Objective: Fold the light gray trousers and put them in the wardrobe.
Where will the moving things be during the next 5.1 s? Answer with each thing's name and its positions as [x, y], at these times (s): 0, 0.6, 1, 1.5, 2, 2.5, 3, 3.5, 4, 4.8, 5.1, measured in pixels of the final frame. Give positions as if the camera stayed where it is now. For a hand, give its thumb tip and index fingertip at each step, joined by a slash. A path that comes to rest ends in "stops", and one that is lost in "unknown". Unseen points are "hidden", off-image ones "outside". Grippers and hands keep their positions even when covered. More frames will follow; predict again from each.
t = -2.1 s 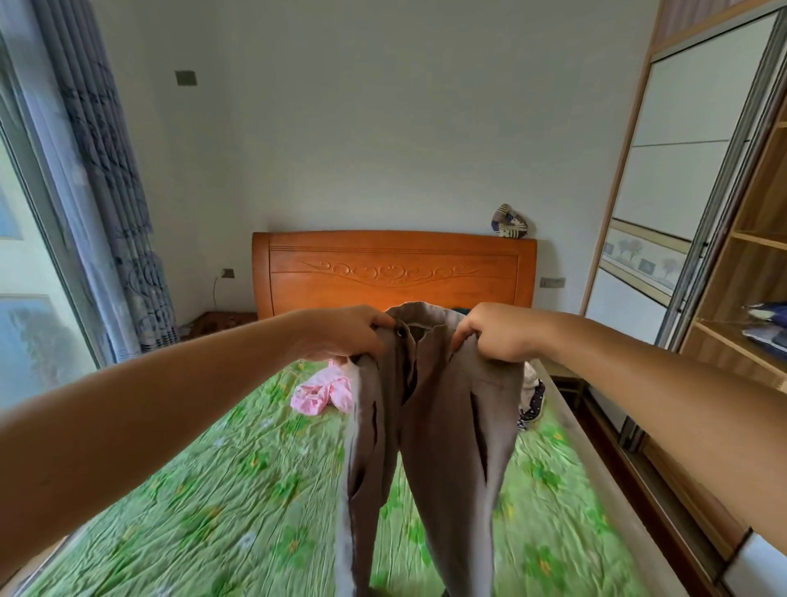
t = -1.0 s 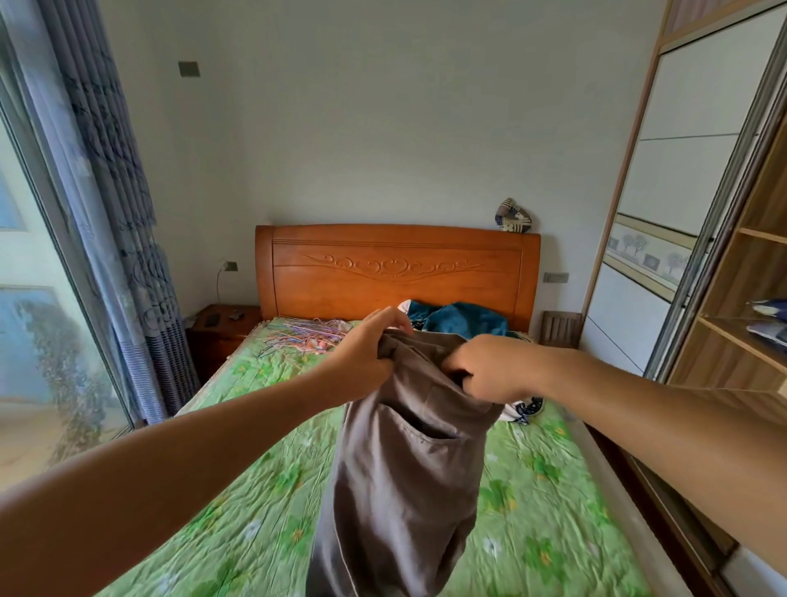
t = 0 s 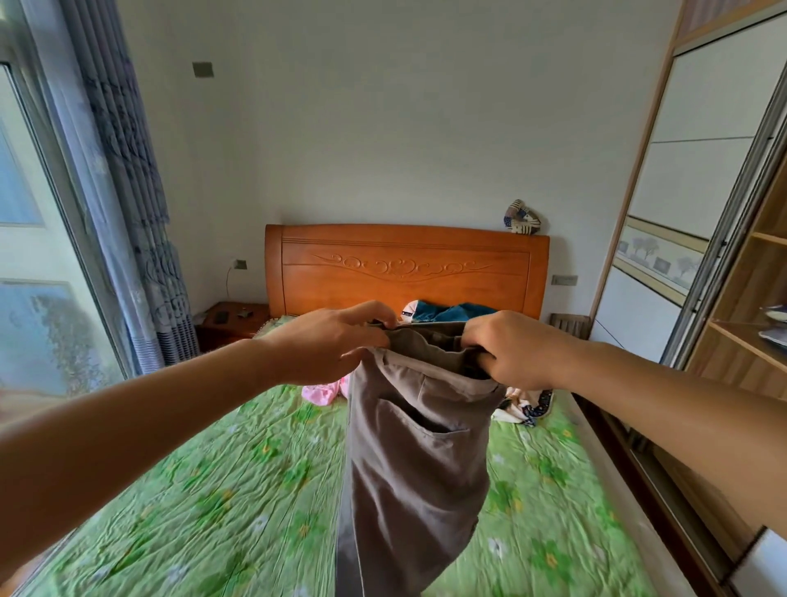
light gray trousers: [416, 480] [438, 495] [452, 507] [451, 497] [445, 397] [407, 409] [455, 380] [452, 382] [462, 393] [441, 400] [479, 414]
left hand: [370, 353]/[386, 347] [389, 381]/[387, 372] [395, 402]/[398, 384] [400, 355]/[397, 357] [399, 234]/[394, 234] [396, 253]/[389, 253] [363, 205]/[349, 187] [361, 203]/[389, 159] [448, 213]/[445, 197] [452, 134]/[450, 114] [446, 122]/[434, 102]
right hand: [472, 355]/[464, 362] [484, 356]/[483, 368] [499, 358]/[502, 374] [519, 354]/[489, 360] [515, 284]/[525, 284] [508, 330]/[530, 334] [516, 156]/[534, 207] [515, 206]/[529, 104] [505, 289]/[514, 219] [550, 377]/[526, 368] [601, 386]/[567, 379]

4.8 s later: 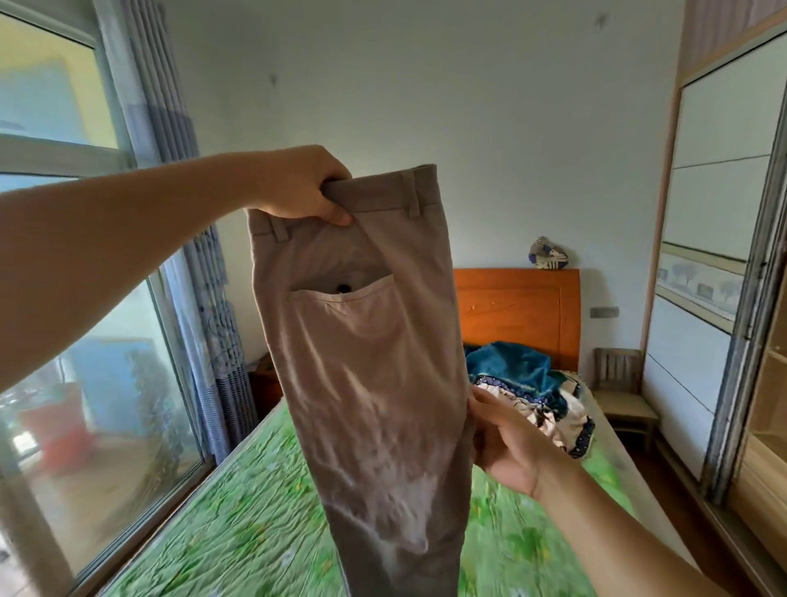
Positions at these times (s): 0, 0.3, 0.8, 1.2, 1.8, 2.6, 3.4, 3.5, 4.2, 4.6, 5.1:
light gray trousers: [375, 418] [399, 429] [491, 494] outside [621, 568] outside outside outside outside outside outside
left hand: [352, 222]/[347, 210] [336, 219]/[329, 206] [450, 199]/[439, 189] [378, 311]/[399, 249] [522, 318]/[524, 296] [498, 548]/[495, 545] outside outside outside outside outside
right hand: [465, 398]/[447, 392] [497, 404]/[476, 399] [560, 307]/[563, 259] [716, 281]/[698, 228] [700, 337]/[689, 311] [597, 582]/[588, 563] outside outside outside outside outside

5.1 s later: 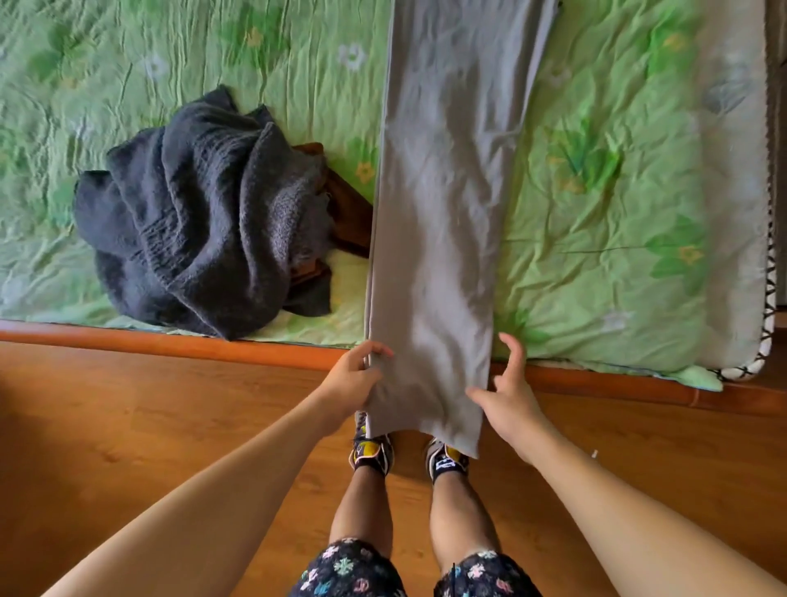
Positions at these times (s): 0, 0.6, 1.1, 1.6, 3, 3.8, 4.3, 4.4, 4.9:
light gray trousers: [445, 185] [455, 106] [458, 81] [479, 113] [481, 166] stops
left hand: [372, 375]/[394, 358] [369, 214]/[378, 221] [398, 193]/[399, 191] [434, 234]/[433, 242] [441, 149]/[429, 123] [460, 52]/[445, 27] [463, 10]/outside [464, 11]/outside [449, 170]/[431, 142]
right hand: [468, 388]/[493, 331] [504, 232]/[497, 221] [472, 212]/[471, 205] [509, 236]/[514, 244] [515, 149]/[529, 124] [486, 55]/[499, 25] [478, 6]/outside [487, 6]/outside [526, 164]/[539, 152]

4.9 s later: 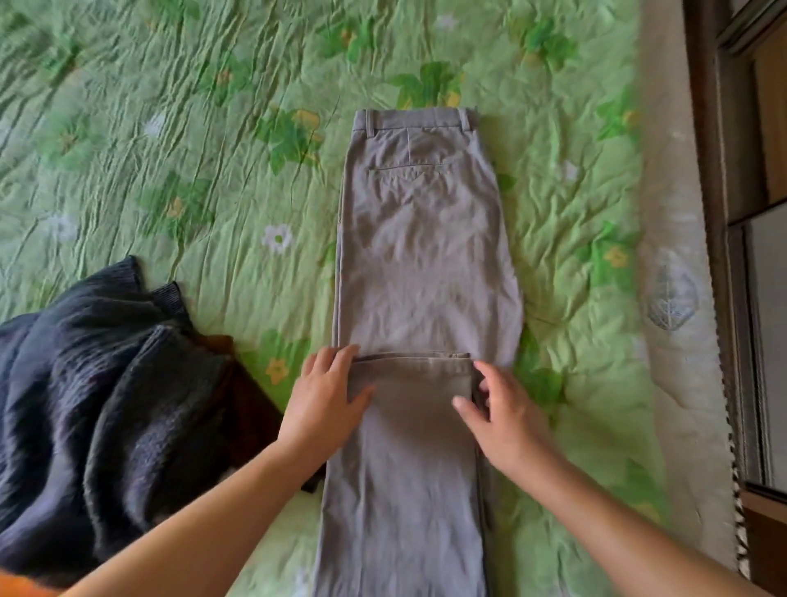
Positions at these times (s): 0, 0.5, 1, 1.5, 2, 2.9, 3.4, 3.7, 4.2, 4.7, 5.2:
light gray trousers: [421, 338] [421, 345] [421, 338] [419, 302] [418, 306] [423, 392] [422, 378] [426, 370] [420, 375] [420, 375] [418, 391]
left hand: [370, 385]/[355, 344] [352, 384]/[349, 376] [347, 348]/[353, 340] [349, 351]/[355, 349] [350, 460]/[357, 436] [363, 456]/[343, 414] [407, 394]/[404, 345] [408, 391]/[403, 343] [403, 374]/[396, 322] [385, 383]/[366, 335] [364, 470]/[366, 460]
right hand: [455, 394]/[474, 366] [450, 394]/[452, 383] [445, 351]/[455, 351] [463, 332]/[456, 349] [457, 460]/[474, 419] [532, 454]/[528, 426] [533, 410]/[536, 387] [542, 372]/[539, 356] [501, 366]/[480, 349] [468, 406]/[481, 373] [440, 479]/[454, 438]

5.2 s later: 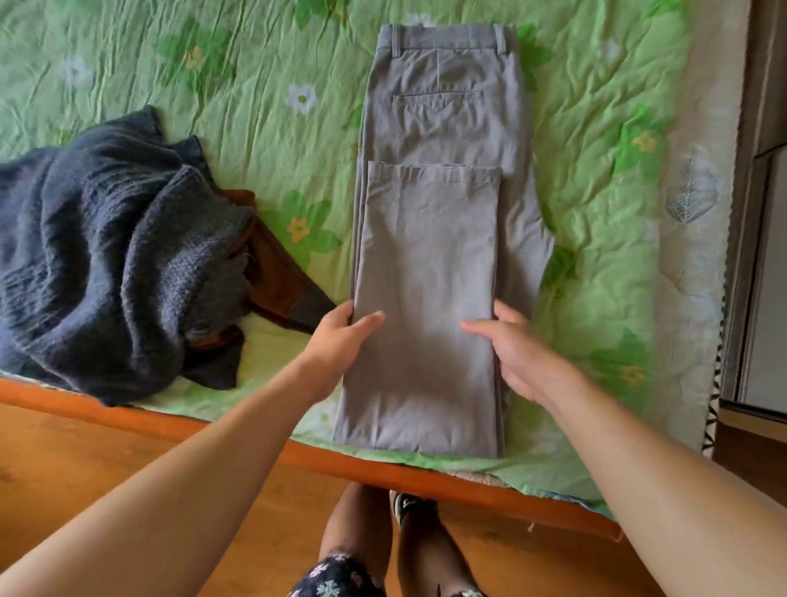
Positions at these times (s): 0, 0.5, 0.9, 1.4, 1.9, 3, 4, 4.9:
light gray trousers: [437, 246] [434, 222] [440, 213] [440, 226] [442, 261] [442, 259] [443, 256] [451, 168]
left hand: [380, 315]/[381, 311] [367, 167]/[368, 131] [364, 267]/[364, 252] [367, 340]/[372, 344] [364, 370]/[356, 375] [414, 157]/[401, 109] [334, 377]/[366, 355] [376, 150]/[385, 159]
right hand: [451, 324]/[464, 305] [490, 180]/[491, 136] [476, 267]/[486, 267] [472, 359]/[485, 368] [483, 397]/[485, 390] [431, 154]/[457, 108] [512, 369]/[492, 352] [503, 165]/[490, 185]

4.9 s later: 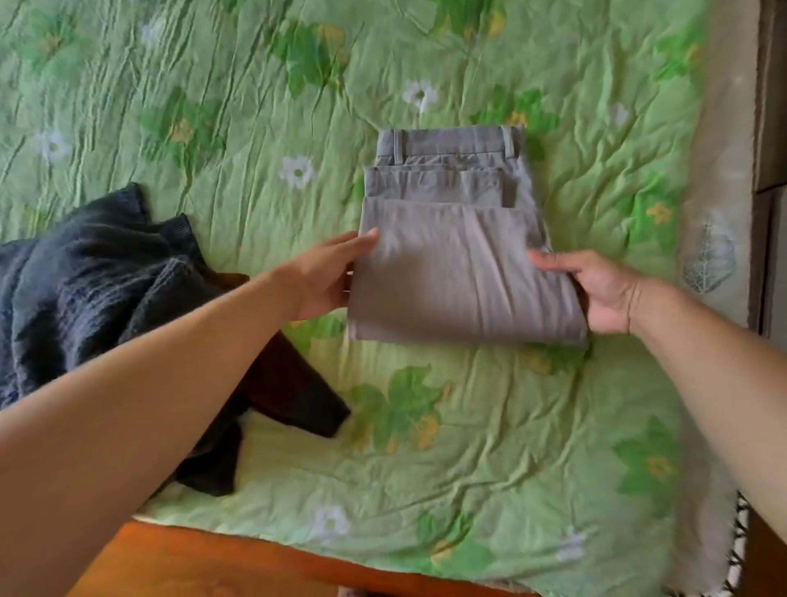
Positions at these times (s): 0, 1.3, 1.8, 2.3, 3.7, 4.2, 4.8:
light gray trousers: [457, 246] [457, 292] [466, 293] stops
left hand: [380, 241]/[389, 244] [381, 245]/[369, 219] [412, 324]/[408, 276] [428, 263]/[423, 217] [426, 381]/[416, 336] [464, 311]/[453, 260] [449, 267]/[437, 220]
right hand: [519, 265]/[502, 274] [509, 263]/[534, 241] [462, 329]/[477, 275] [452, 265]/[471, 218] [556, 406]/[554, 360] [476, 313]/[497, 260] [487, 263]/[502, 219]

